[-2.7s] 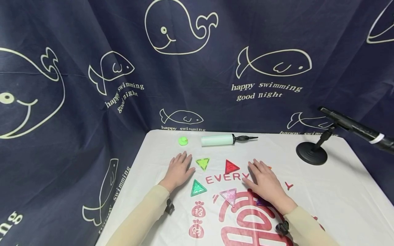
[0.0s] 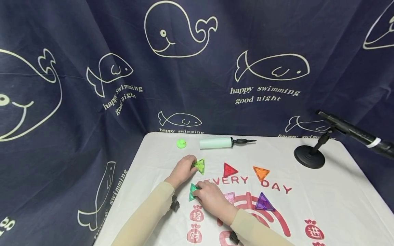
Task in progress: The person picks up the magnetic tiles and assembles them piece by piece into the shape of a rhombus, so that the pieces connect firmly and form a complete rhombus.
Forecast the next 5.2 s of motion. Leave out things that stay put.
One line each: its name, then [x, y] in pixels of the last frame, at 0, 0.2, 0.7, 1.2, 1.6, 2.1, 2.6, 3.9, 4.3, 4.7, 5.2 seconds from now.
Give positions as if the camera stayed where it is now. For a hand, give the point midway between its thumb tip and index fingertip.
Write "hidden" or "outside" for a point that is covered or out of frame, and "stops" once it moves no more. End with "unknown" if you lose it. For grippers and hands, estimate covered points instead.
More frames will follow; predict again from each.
emerald green triangular tile: [195, 192] [194, 192] [194, 192] [193, 192] [194, 188] [199, 177] [202, 170] stops
right hand: [197, 197] [197, 197] [197, 197] [197, 197] [199, 193] [203, 182] [206, 176] [205, 172] [205, 172] [208, 171] [226, 166]

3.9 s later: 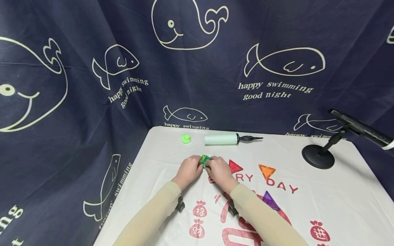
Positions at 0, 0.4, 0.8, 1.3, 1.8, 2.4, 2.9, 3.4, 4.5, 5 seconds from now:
red triangular tile: [235, 167] [235, 167] [235, 167] [235, 167] [233, 167] [234, 167] [232, 167] [224, 168] [214, 163] [213, 161]
right hand: [209, 168] [210, 168] [212, 168] [231, 163] [239, 167] [241, 168] [241, 167] [232, 171] [220, 171] [219, 168]

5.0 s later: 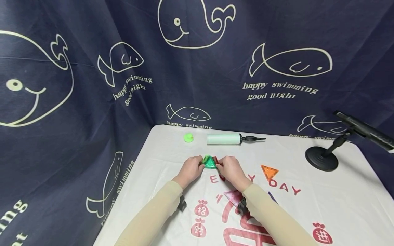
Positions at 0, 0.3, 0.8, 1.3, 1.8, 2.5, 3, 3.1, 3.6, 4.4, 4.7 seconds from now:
left hand: [207, 166] [207, 166] [207, 166] [207, 167] [207, 166] [209, 167] [229, 187] [232, 190] [236, 197] [236, 196] [234, 193]
right hand: [221, 168] [219, 166] [217, 164] [218, 166] [218, 165] [234, 163] [262, 166] [266, 167] [276, 174] stops

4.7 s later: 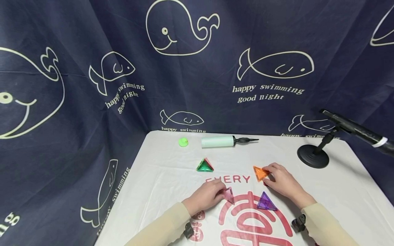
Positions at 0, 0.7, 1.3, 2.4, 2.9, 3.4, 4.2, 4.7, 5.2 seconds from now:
pink triangular tile: [228, 195] [224, 187] [218, 178] [222, 179] [224, 177] [226, 175] [229, 172] stops
orange triangular tile: [260, 173] [252, 174] [239, 176] [233, 177] stops
left hand: [230, 195] [224, 189] [218, 182] [222, 184] [226, 183] [228, 181] [231, 178] stops
right hand: [267, 175] [258, 176] [245, 177] [239, 177] [238, 178] [238, 178] [238, 179] stops

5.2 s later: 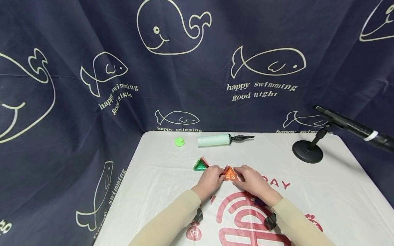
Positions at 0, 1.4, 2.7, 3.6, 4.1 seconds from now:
purple triangular tile: [256, 200] [261, 198] [255, 184] [245, 181] [241, 178]
right hand: [238, 176] [264, 197] [265, 184] [254, 187] [249, 186]

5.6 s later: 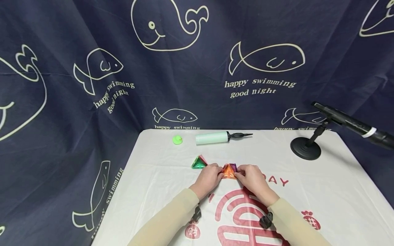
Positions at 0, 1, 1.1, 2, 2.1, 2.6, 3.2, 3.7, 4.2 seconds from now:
left hand: [227, 175] [226, 174] [226, 174] [226, 176] [225, 176] [208, 158] [202, 158] [200, 160] [200, 164]
right hand: [240, 174] [238, 174] [238, 174] [237, 173] [237, 171] [238, 164] [235, 167] [242, 168] [246, 169]

